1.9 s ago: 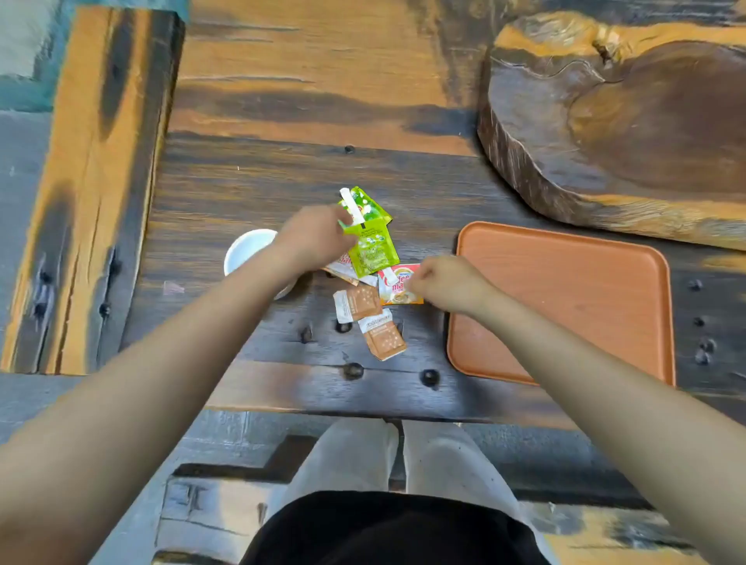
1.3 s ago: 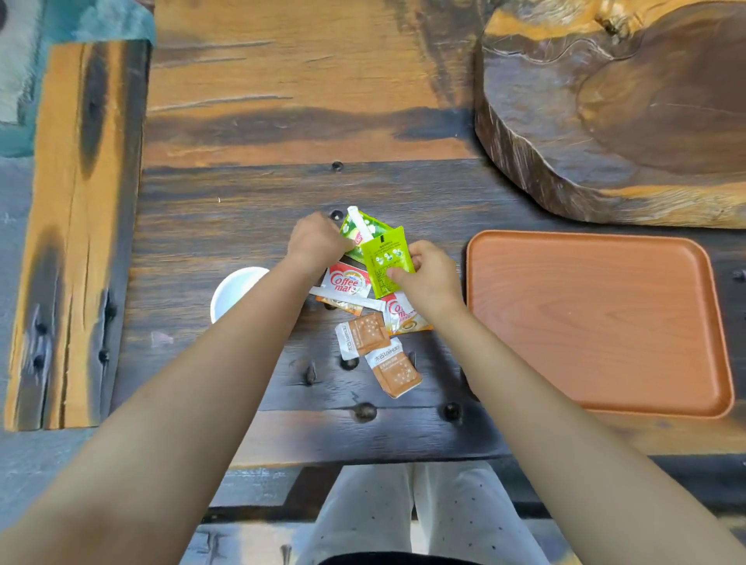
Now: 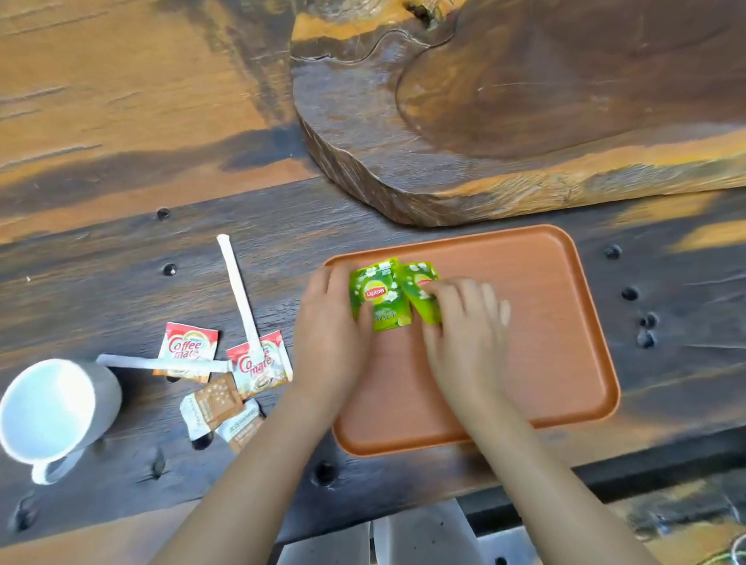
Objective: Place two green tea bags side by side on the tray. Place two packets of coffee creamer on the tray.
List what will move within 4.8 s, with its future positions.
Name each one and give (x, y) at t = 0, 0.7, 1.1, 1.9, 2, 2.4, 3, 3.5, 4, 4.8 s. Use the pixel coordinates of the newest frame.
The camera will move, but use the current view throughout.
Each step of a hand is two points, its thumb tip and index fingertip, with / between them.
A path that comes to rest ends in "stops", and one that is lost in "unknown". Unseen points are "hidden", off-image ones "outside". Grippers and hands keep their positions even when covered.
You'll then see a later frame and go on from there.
green tea bag: (380, 296) (370, 284) stops
Coffee-mate creamer packet: (186, 351) (186, 351) (186, 351) (186, 351) (186, 351) (186, 351) (186, 351) (203, 343) (209, 347) (393, 366)
Coffee-mate creamer packet: (259, 363) (259, 363) (259, 363) (259, 363) (259, 363) (259, 363) (259, 363) (259, 364) (265, 358) (466, 360)
left hand: (368, 303)/(359, 266) (376, 323)/(371, 291) (377, 326)/(371, 291) (374, 324)/(369, 289) (374, 324)/(369, 289) (373, 323)/(369, 290) (275, 362)/(273, 338) (203, 348)/(175, 318) (191, 339)/(175, 319) (377, 358)/(382, 336)
right hand: (426, 313)/(429, 288) (405, 312)/(407, 283) (408, 307)/(412, 277) (408, 305)/(410, 276) (408, 304)/(411, 275) (406, 305)/(409, 276) (364, 323)/(364, 296) (262, 371)/(266, 333) (272, 356)/(259, 320) (473, 361)/(486, 331)

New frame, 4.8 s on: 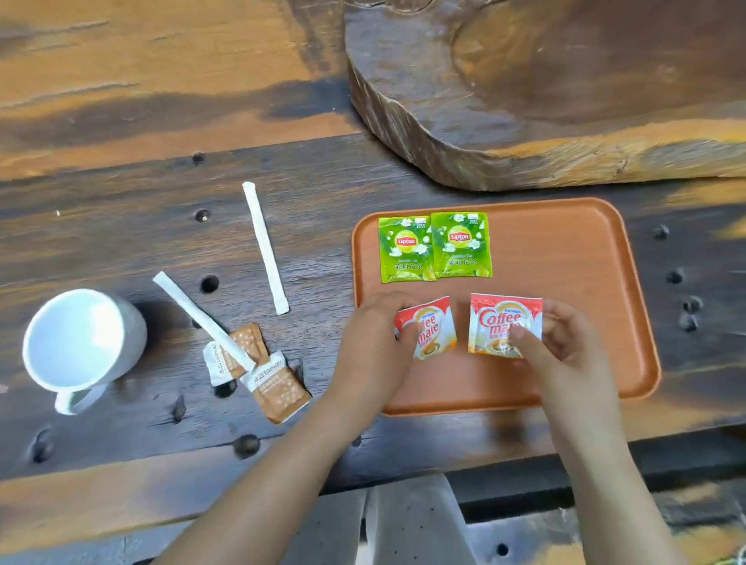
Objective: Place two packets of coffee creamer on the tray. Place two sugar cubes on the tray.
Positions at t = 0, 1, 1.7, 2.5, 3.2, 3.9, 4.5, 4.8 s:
Coffee-mate creamer packet: (505, 325) (466, 342) (465, 318) (474, 318) stops
brown and white sugar packet: (237, 354) (237, 354) (237, 354) (237, 354) (244, 349) (233, 396) (436, 390) (433, 383)
brown and white sugar packet: (276, 388) (276, 388) (276, 388) (276, 388) (272, 379) (380, 373) (530, 396) (513, 391)
left hand: (411, 319)/(416, 298) (414, 353)/(417, 329) (417, 340)/(423, 314) (239, 375)/(256, 342) (235, 366)/(220, 338) (221, 390)/(228, 384) (416, 389)/(419, 385) (420, 385)/(403, 361)
right hand: (513, 326)/(529, 296) (466, 344)/(479, 310) (462, 323)/(461, 304) (346, 334)/(345, 316) (280, 388)/(269, 329) (385, 362)/(374, 348) (535, 383)/(544, 367) (514, 379)/(518, 356)

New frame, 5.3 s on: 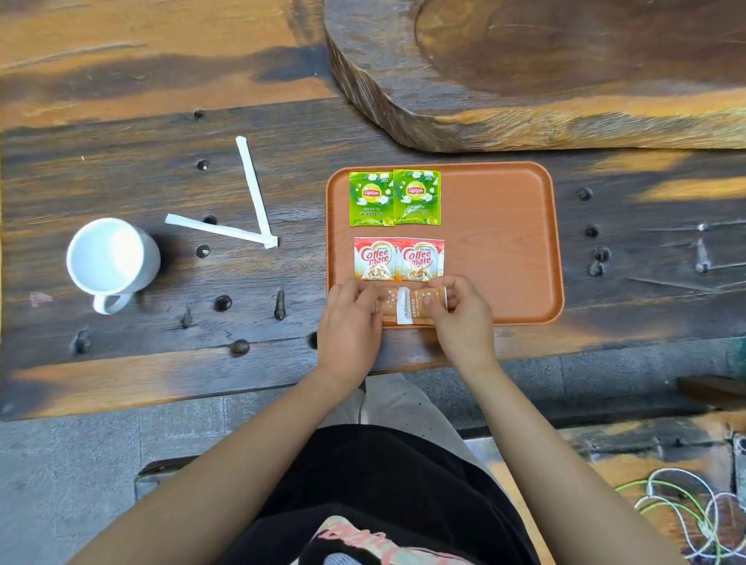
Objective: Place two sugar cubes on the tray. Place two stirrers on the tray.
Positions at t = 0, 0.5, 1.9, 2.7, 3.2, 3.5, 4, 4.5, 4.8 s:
paper-wrapped stirrer: (221, 230) (221, 230) (211, 228) (211, 215) (202, 179) (239, 185) (386, 195) (502, 236) (525, 246)
paper-wrapped stirrer: (255, 191) (255, 191) (255, 191) (236, 182) (254, 173) (298, 135) (509, 205) (561, 245) (569, 243)
left hand: (377, 310)/(381, 295) (374, 311)/(380, 294) (216, 214)/(204, 231) (219, 214)/(214, 213) (214, 194)/(225, 196) (260, 195)/(265, 188) (392, 196)/(396, 195) (474, 234)/(483, 233) (485, 245)/(491, 237)
right hand: (427, 299)/(428, 285) (412, 305)/(410, 289) (259, 188)/(275, 190) (270, 193)/(275, 185) (266, 186)/(274, 189) (323, 165)/(321, 157) (502, 210)/(497, 213) (527, 260)/(536, 252) (530, 256)/(537, 248)

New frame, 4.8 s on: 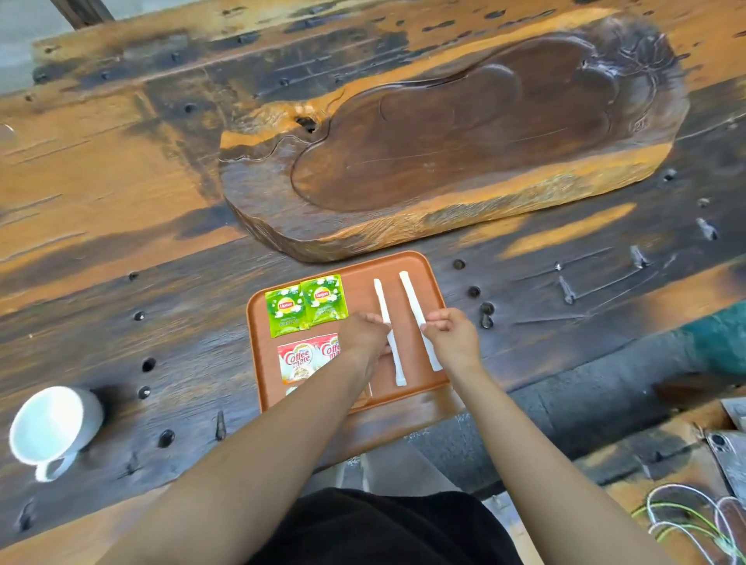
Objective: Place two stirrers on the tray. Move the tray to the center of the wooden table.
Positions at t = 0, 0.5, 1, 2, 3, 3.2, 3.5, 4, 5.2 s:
paper-wrapped stirrer: (389, 332) (386, 327) (379, 308) (365, 330) stops
paper-wrapped stirrer: (421, 322) (415, 314) (413, 305) (404, 326) stops
left hand: (386, 327)/(383, 321) (383, 331)/(379, 311) (386, 343)/(386, 320) (376, 329)/(374, 305) (239, 381)/(253, 364) (228, 372)/(241, 349) (222, 332)/(231, 307) (277, 238)/(278, 216) (352, 184)/(351, 170)
right hand: (424, 327)/(427, 319) (425, 325)/(427, 314) (427, 331)/(419, 306) (446, 307)/(449, 293) (448, 334)/(446, 325) (450, 325)/(446, 315) (464, 285)/(459, 276) (505, 168)/(500, 162) (526, 125)/(519, 122)

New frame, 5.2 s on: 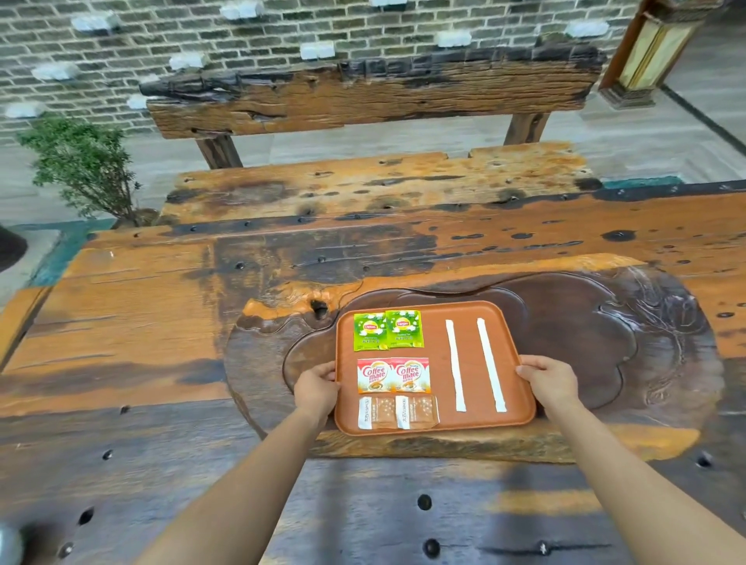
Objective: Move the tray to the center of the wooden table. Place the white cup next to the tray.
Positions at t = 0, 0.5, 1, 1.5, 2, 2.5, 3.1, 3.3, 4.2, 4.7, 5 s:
white cup: (8, 545) (8, 545) (8, 545) (8, 545) (8, 545) (8, 545) (5, 549) (43, 528) (281, 379) (312, 357) (313, 353)
left hand: (333, 385)/(339, 367) (332, 372)/(335, 354) (331, 367)/(335, 358) (278, 407)/(289, 395) outside/(139, 553) outside outside outside (227, 406)/(225, 417) (269, 377)/(265, 385) (267, 371)/(266, 380)
right hand: (522, 367)/(517, 360) (514, 352)/(512, 346) (507, 350)/(509, 345) (459, 369)/(459, 358) (208, 500)/(216, 472) (147, 535)/(174, 475) (151, 538)/(173, 481) (189, 530)/(200, 490) (287, 527)/(297, 485) stops

